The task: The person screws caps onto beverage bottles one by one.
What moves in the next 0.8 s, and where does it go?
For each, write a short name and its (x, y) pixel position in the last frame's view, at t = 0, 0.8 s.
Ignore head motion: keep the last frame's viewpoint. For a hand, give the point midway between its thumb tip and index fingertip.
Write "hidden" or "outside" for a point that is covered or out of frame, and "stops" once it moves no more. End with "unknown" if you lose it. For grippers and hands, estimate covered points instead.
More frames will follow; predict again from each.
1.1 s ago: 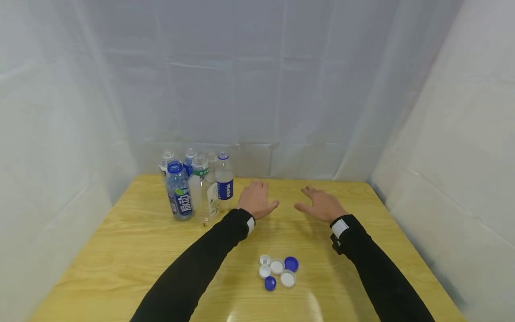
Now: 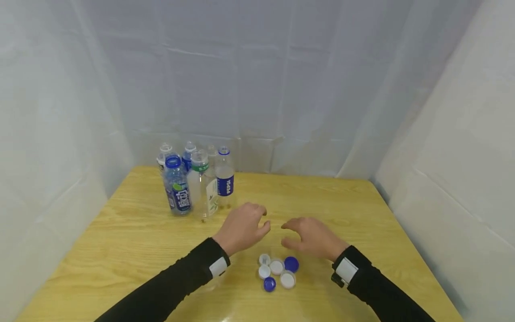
left hand: (261, 217) (238, 220)
right hand: (275, 232) (272, 243)

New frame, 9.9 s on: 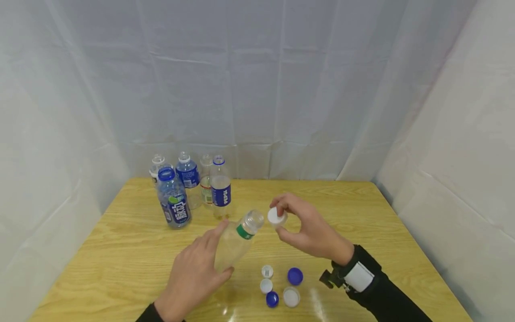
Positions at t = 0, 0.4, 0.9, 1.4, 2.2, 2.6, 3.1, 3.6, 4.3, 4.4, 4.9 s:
clear bottle with green neck band: (233, 245) (234, 243) (235, 246) (237, 247) (239, 249) stops
white bottle cap: (277, 216) (270, 214) (266, 219) (268, 223) (272, 225) (274, 227) stops
left hand: (225, 242) (226, 241) (229, 242) (229, 243) (230, 245) (232, 245) stops
right hand: (271, 220) (264, 221) (254, 221) (256, 225) (260, 226) (262, 227) (261, 228) (261, 230) (268, 228) (262, 224) (265, 229)

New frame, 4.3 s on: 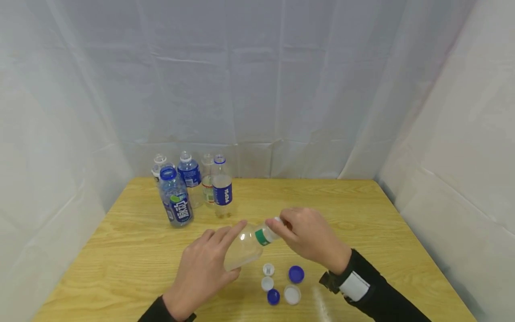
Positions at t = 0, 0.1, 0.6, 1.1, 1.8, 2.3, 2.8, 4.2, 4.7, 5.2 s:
clear bottle with green neck band: (243, 248) (242, 247) (243, 247) (246, 247) (247, 245) (250, 242) (258, 231) (345, 194) (353, 193) (356, 193)
white bottle cap: (277, 224) (274, 225) (276, 226) (279, 226) (280, 223) (280, 221) (288, 204) (360, 161) (370, 162) (373, 162)
left hand: (236, 243) (235, 243) (236, 242) (239, 242) (240, 240) (242, 237) (244, 232) (229, 238) stops
right hand: (268, 226) (262, 223) (265, 227) (267, 226) (267, 223) (265, 218) (273, 203) (343, 158) (354, 159) (359, 159)

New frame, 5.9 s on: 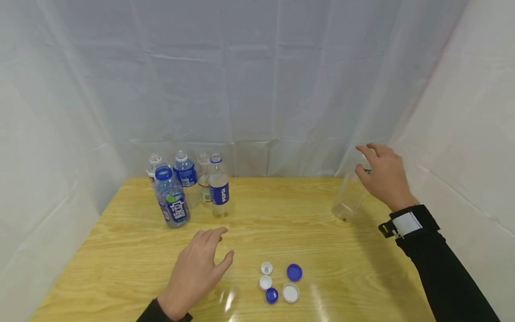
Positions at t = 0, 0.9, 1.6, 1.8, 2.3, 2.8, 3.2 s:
left hand: (225, 238) (225, 237) (224, 234) (223, 232) (217, 217) (214, 196) (210, 188)
right hand: (348, 157) (295, 197) (279, 225) (278, 229) (276, 235) (276, 238) (279, 239)

